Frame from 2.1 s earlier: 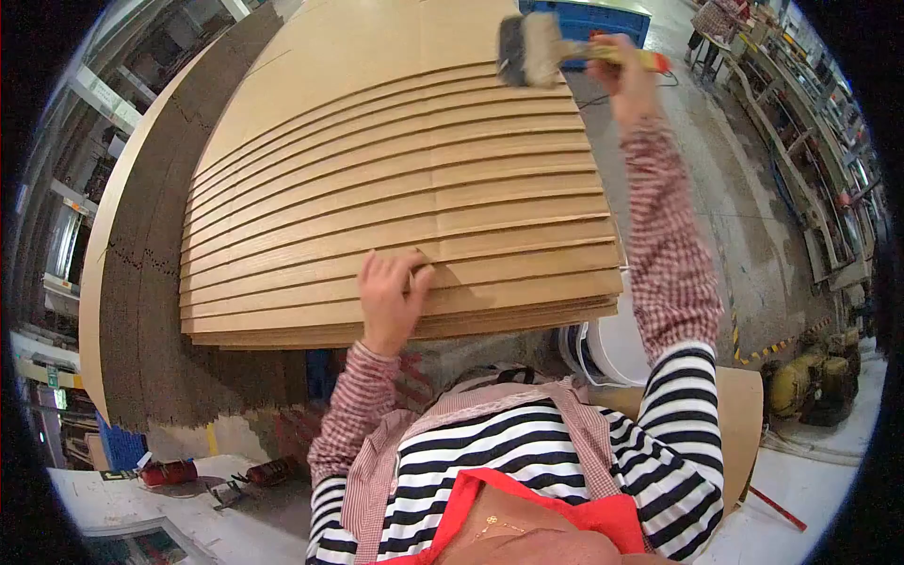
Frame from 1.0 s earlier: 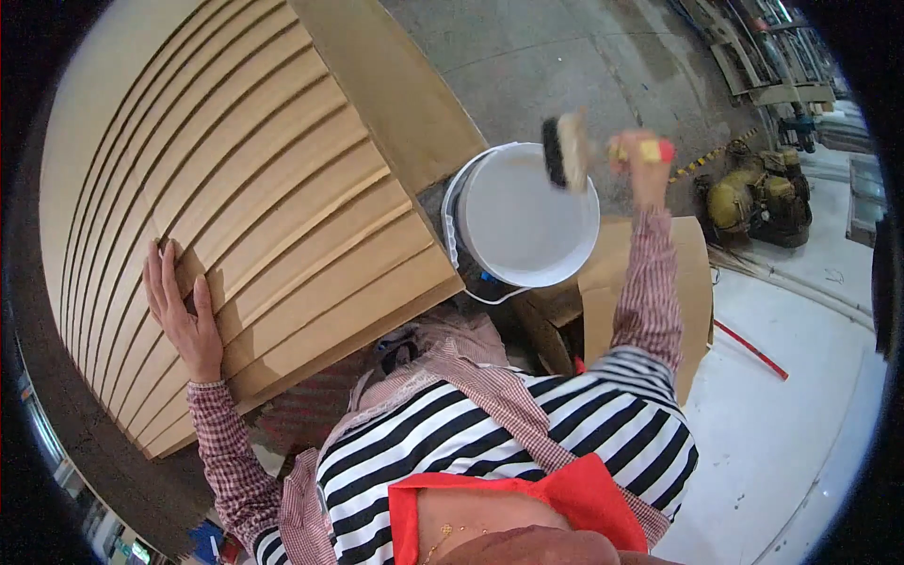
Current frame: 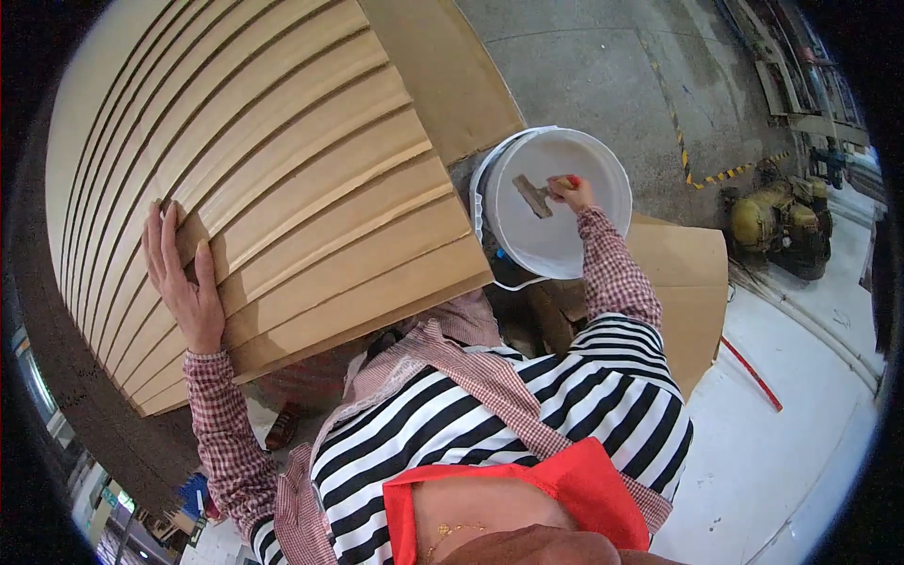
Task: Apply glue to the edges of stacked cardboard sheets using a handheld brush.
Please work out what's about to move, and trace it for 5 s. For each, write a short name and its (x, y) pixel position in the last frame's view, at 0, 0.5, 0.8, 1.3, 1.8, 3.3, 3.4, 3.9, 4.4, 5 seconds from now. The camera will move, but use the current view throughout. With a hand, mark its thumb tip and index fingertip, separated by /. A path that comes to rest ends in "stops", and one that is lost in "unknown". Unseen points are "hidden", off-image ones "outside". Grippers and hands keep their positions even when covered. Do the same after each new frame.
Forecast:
wide glue brush with red-tipped handle: (542, 194) (580, 191) (742, 188) (287, 8) (243, 390) (208, 162) (291, 279) (229, 121) (336, 169) (343, 326)
left hand: (201, 242)/(172, 205) (164, 265)/(135, 229) (110, 249)/(95, 243) (113, 214)/(106, 203) (106, 218)/(109, 204) (111, 211)/(106, 204) (108, 220)/(103, 214) (109, 214)/(101, 210) (108, 220)/(101, 215) (103, 226)/(98, 219)
right hand: (549, 186)/(549, 181) (623, 179)/(611, 181) (753, 194)/(749, 188) outside (227, 385)/(224, 374) (233, 167)/(214, 150) (326, 301)/(297, 282) (268, 131)/(247, 114) (367, 140)/(372, 113) (361, 340)/(370, 338)

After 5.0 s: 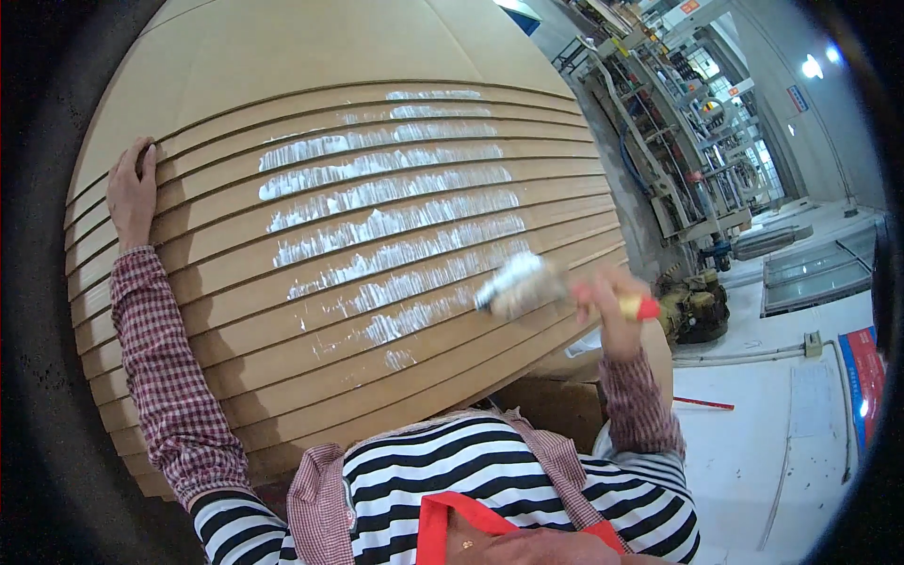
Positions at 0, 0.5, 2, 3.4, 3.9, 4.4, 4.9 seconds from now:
wide glue brush with red-tipped handle: (551, 287) (534, 198) (505, 99) (415, 67) (371, 73) (308, 132) (271, 142)
left hand: (149, 151)/(143, 142) (160, 146)/(151, 136) (155, 148)/(151, 145) (154, 144)/(154, 141) (162, 134)/(161, 137) (153, 144)/(155, 146) (151, 144)/(154, 145)
right hand: (593, 270)/(582, 283) (564, 185)/(553, 196) (541, 70)/(538, 88) (441, 32)/(452, 55) (379, 45)/(398, 64) (313, 95)/(343, 105) (259, 92)/(290, 108)

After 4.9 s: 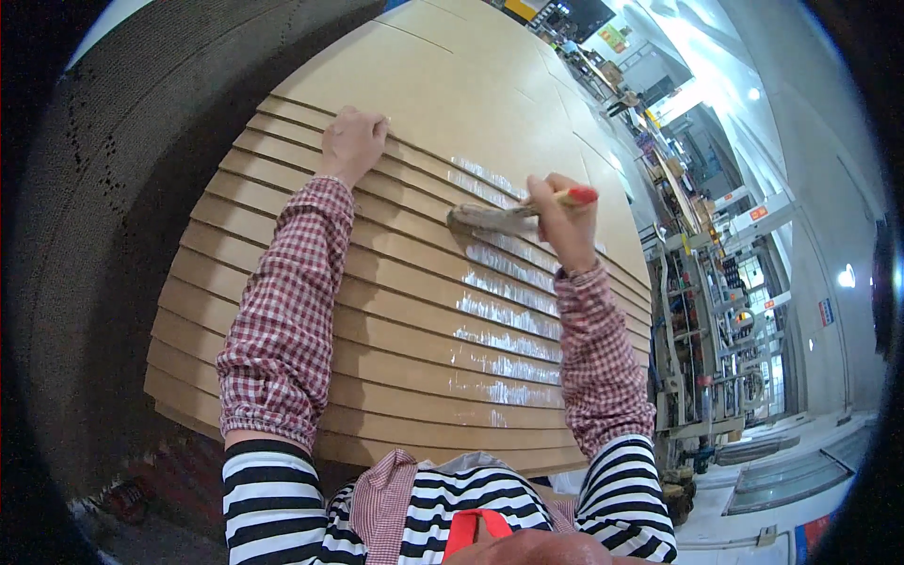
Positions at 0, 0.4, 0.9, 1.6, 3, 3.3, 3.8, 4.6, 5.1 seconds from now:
wide glue brush with red-tipped handle: (511, 216) (486, 184) (475, 162) (524, 140) (486, 325) (565, 223) (601, 287) (563, 233) (523, 216)
left hand: (380, 121)/(377, 123) (388, 124)/(382, 130) (387, 124)/(380, 128) (299, 106)/(283, 88) (302, 107)/(274, 86) (316, 110)/(288, 88) (321, 110)/(296, 87) (312, 111)/(280, 86) (313, 109)/(282, 85)
right hand: (530, 179)/(537, 205) (499, 136)/(507, 164) (498, 124)/(502, 145) (565, 138)/(564, 130) (518, 359)/(515, 340) (596, 237)/(592, 225) (630, 300)/(628, 288) (577, 245)/(579, 238) (539, 209)/(541, 202)

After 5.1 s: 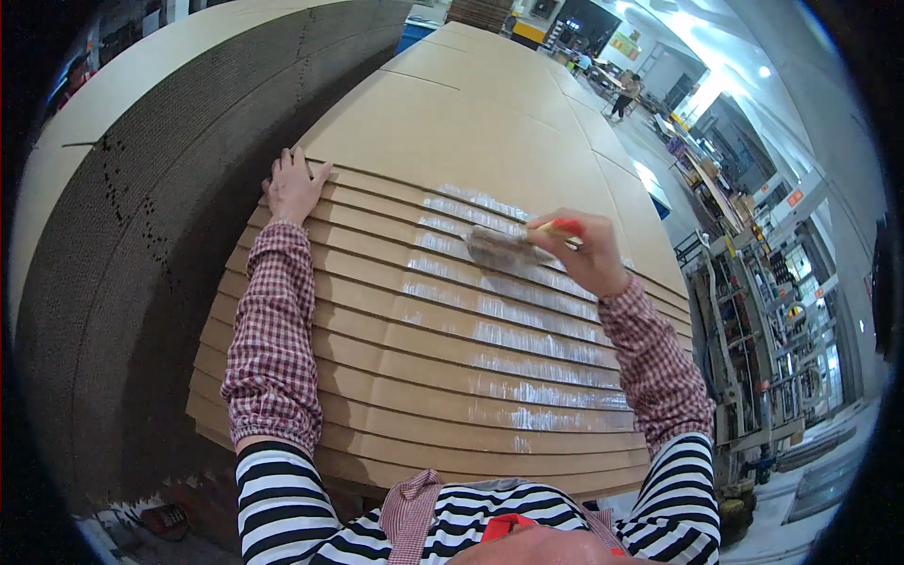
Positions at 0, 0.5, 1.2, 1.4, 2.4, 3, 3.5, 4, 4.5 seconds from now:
wide glue brush with red-tipped handle: (517, 244) (480, 220) (474, 245) (469, 314) (526, 215) (515, 204) (471, 373) (450, 442) (455, 412)
left hand: (326, 166)/(295, 147) (332, 167)/(302, 149) (352, 181)/(320, 154) (326, 166)/(298, 155) (331, 183)/(308, 166) (316, 199)/(299, 183) (324, 212)/(301, 193) (316, 216)/(293, 197) (302, 207)/(280, 185)
right hand: (531, 234)/(533, 228) (488, 200)/(496, 198) (500, 259)/(498, 248) (492, 366)/(476, 342) (540, 194)/(553, 213) (542, 183)/(551, 206) (503, 348)/(519, 370) (476, 438)/(497, 452) (474, 419)/(488, 431)

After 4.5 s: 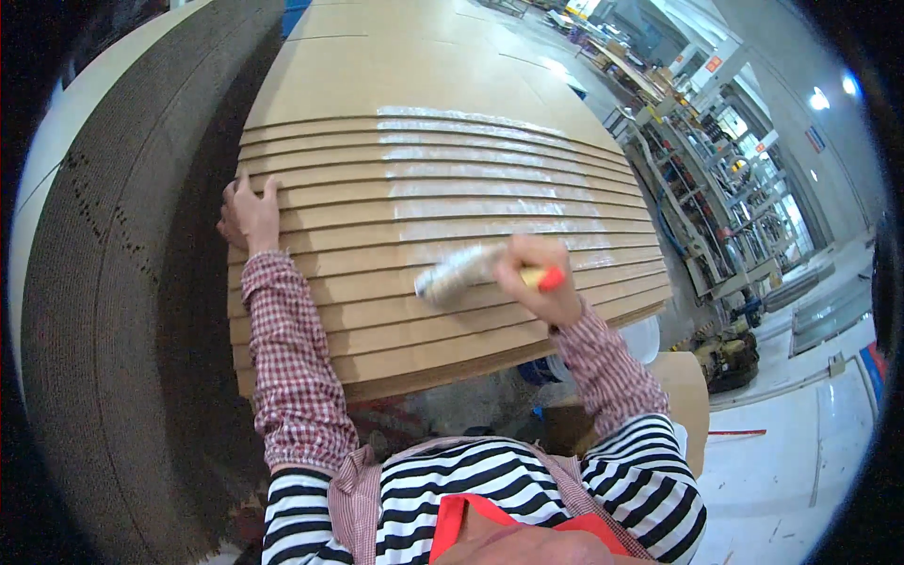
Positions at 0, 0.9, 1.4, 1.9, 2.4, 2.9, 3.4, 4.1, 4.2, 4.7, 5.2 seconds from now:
wide glue brush with red-tipped handle: (483, 267) (567, 164) (623, 276) (635, 270) (599, 157) (578, 147) (566, 148) (568, 112) (572, 132) (497, 106) (461, 134)
left hand: (271, 180)/(243, 170) (259, 188)/(232, 178) (245, 184)/(219, 175) (243, 185)/(220, 175) (249, 190)/(226, 179) (268, 141)/(252, 125) (280, 139)/(260, 128) (284, 142)/(263, 131) (279, 142)/(263, 135) (267, 137)/(255, 134) (282, 133)/(269, 131)
right hand: (500, 264)/(513, 273) (584, 147)/(593, 161) (638, 262)/(641, 273) (651, 265)/(652, 275) (618, 147)/(617, 155) (594, 128)/(597, 137) (578, 123)/(585, 135) (587, 99)/(588, 108) (592, 118)/(593, 124) (524, 77)/(518, 91) (474, 99)/(484, 121)

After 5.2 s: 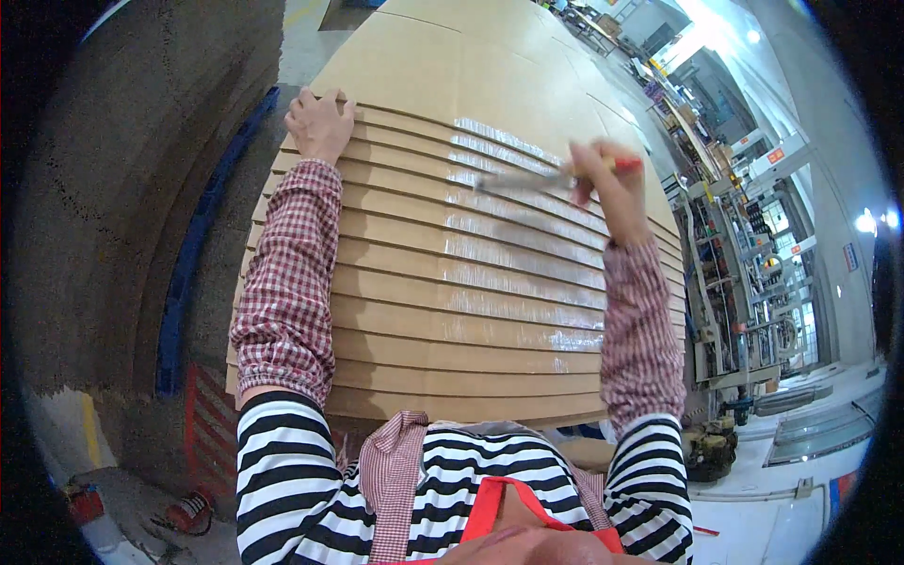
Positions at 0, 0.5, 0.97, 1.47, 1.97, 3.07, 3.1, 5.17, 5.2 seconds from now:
wide glue brush with red-tipped handle: (548, 179) (536, 236) (523, 311) (517, 334) (564, 330) (515, 313) (518, 333) (596, 243) (596, 265)
left hand: (349, 103)/(336, 96) (354, 105)/(328, 94) (353, 105)/(323, 99) (356, 104)/(327, 89) (353, 115)/(320, 93) (338, 124)/(312, 112) (335, 123)/(308, 113) stops
right hand: (576, 147)/(576, 174) (571, 207)/(571, 229) (547, 304)/(564, 317) (546, 331)/(556, 340) (605, 332)/(604, 331) (544, 338)/(534, 326) (541, 374)/(530, 364) (611, 260)/(608, 249) (610, 282)/(607, 270)

